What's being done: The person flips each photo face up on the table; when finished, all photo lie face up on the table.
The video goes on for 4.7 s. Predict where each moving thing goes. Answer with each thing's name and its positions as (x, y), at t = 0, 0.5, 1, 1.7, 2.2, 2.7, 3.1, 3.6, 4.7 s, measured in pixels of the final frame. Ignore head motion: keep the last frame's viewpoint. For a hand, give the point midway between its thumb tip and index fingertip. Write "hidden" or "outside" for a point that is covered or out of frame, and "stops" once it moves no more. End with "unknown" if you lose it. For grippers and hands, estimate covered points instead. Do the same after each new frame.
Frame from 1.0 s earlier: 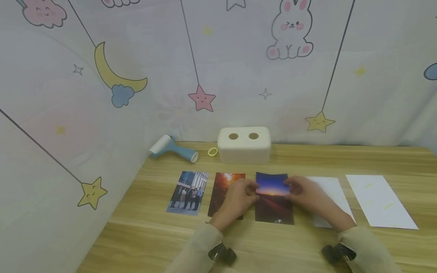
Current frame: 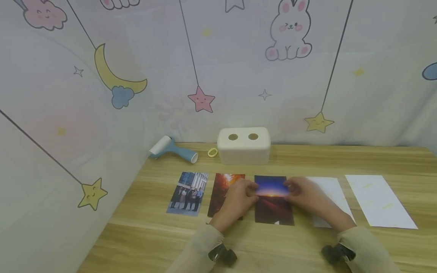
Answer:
left hand: (253, 192) (262, 190) (290, 198) (315, 208) (315, 213) (315, 213) (315, 212) (314, 206) (319, 197)
right hand: (279, 190) (285, 182) (309, 177) (330, 182) (330, 187) (329, 188) (333, 188) (337, 193) (324, 190)

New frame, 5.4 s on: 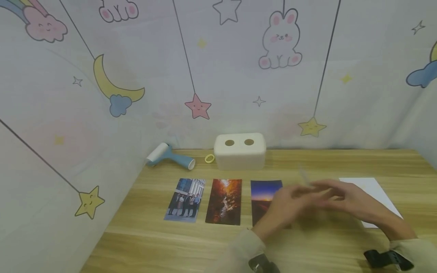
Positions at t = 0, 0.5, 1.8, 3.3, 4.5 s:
pale photo of people: (311, 190) (314, 189) (318, 200) stops
left hand: (310, 191) (301, 189) (296, 197) (300, 209) (319, 203)
right hand: (309, 191) (316, 185) (320, 191) (322, 197) (338, 186)

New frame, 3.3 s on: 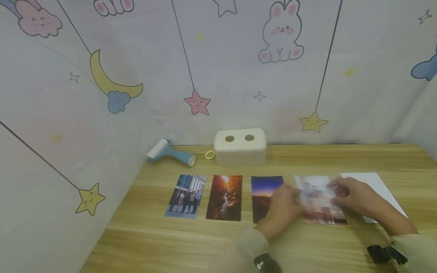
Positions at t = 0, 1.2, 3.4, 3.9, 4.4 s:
left hand: (301, 206) (321, 200) (363, 210) (361, 208) (363, 206)
right hand: (324, 193) (339, 182) unknown

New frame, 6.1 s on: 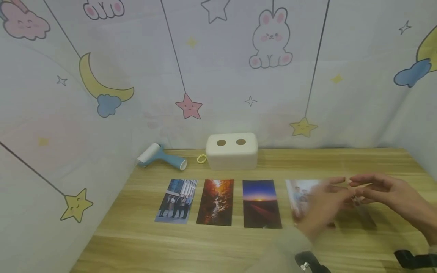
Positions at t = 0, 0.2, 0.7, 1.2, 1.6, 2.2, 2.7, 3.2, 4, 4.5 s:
pink photo with silhouettes: (356, 196) (355, 194) (353, 185) (356, 188) (358, 195) (358, 200) (358, 202) stops
left hand: (345, 183) (339, 186) (328, 184) (328, 186) (333, 193) (335, 200) (335, 202) stops
right hand: (348, 183) (347, 184) (358, 180) (360, 181) (360, 186) (361, 190) (361, 194) stops

